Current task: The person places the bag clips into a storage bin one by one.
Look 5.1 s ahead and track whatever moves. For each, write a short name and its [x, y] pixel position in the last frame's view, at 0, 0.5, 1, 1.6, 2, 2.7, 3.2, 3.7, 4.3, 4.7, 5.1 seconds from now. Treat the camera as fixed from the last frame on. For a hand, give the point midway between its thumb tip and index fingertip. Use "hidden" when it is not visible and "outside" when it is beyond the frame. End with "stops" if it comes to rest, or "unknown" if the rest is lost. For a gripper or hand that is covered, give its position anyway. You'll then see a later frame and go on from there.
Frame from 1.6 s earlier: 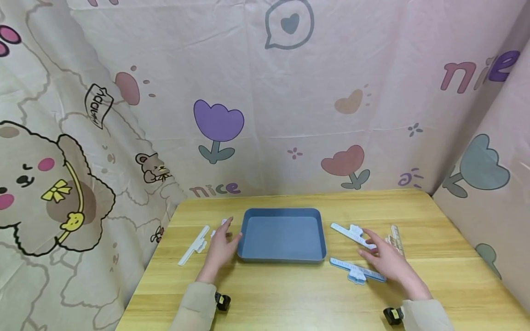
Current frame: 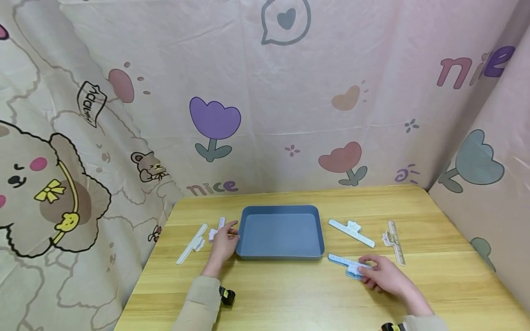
light blue bag clip: [354, 267] [352, 259] [354, 254] [356, 251] [357, 249] [355, 252] [352, 256] [352, 243] [320, 231] [293, 233] [281, 237]
left hand: [231, 231] [231, 231] [232, 233] [233, 234] [232, 233] [233, 235] [233, 235] [233, 236] [236, 240] stops
right hand: [355, 269] [356, 266] [358, 257] [360, 256] [364, 253] [362, 255] [361, 259] [361, 244] [326, 228] [297, 229] [283, 233]

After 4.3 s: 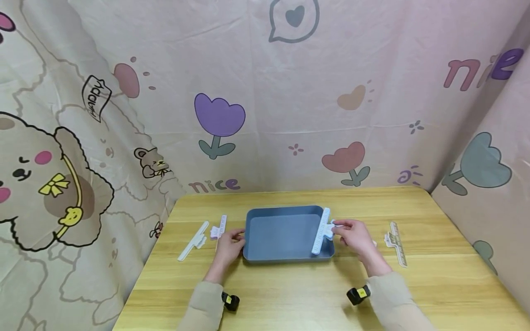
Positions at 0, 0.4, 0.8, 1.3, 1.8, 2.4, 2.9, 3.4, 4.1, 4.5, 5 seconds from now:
light blue bag clip: [323, 231] [296, 232] [284, 236] [272, 237] [264, 238] [255, 240] stops
right hand: [329, 228] [300, 229] [285, 232] [272, 232] [262, 233] [255, 235] [265, 232] [289, 220] [332, 212] [347, 214] [352, 220]

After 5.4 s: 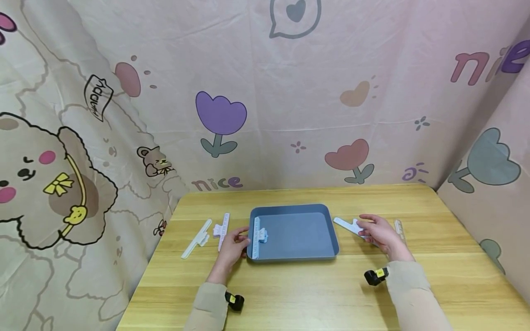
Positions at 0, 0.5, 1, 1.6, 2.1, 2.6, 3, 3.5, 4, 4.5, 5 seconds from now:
light blue bag clip: [357, 230] [357, 230] [357, 230] [354, 238] [353, 240] [357, 242] [358, 244] [353, 231] [339, 228] [317, 227] [298, 228]
right hand: [356, 221] [357, 220] [359, 217] [357, 223] [354, 232] [357, 234] [359, 238] [357, 226] [343, 220] [321, 220] [301, 222]

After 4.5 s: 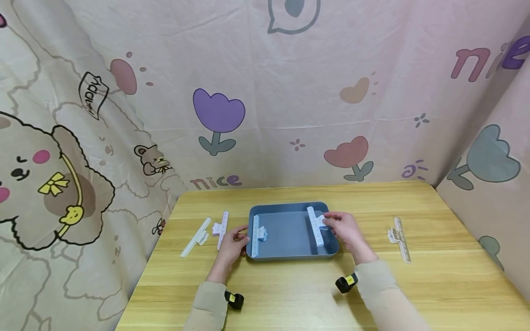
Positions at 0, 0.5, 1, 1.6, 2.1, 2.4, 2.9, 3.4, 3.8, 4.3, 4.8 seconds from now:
light blue bag clip: [316, 225] [297, 226] [283, 231] [273, 235] stops
right hand: [320, 218] [300, 221] [286, 225] [275, 233] [277, 231] [283, 230] [300, 224] [324, 211] [330, 218] [328, 225] [329, 228]

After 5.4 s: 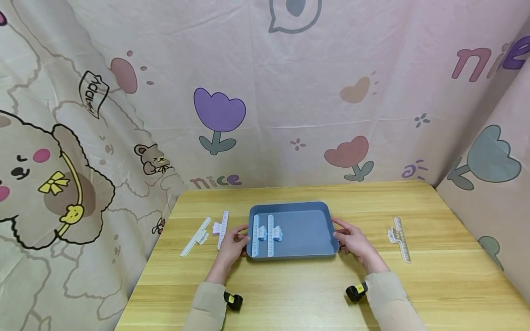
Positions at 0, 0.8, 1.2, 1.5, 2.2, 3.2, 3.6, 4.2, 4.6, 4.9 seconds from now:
left hand: [242, 233] [237, 230] [223, 228] [210, 229] [199, 234] [199, 236] [195, 236] [194, 236] [198, 235] [198, 236]

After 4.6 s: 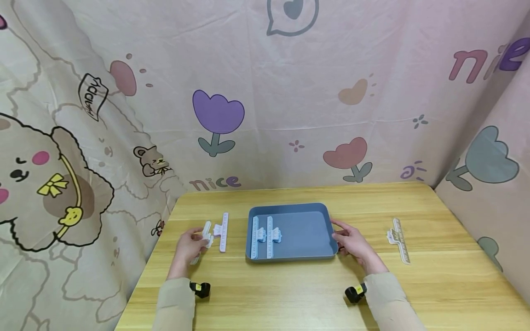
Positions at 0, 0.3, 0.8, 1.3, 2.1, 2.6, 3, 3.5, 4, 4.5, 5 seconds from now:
cream-white bag clip: [202, 242] [203, 243] [202, 242] [199, 243] [210, 236] [232, 234] [247, 235] [262, 231] [276, 228] [286, 233] [296, 237]
left hand: [197, 237] [198, 238] [197, 238] [190, 239] [195, 235] [218, 233] [232, 232] [247, 227] [263, 225] [274, 231] [269, 233]

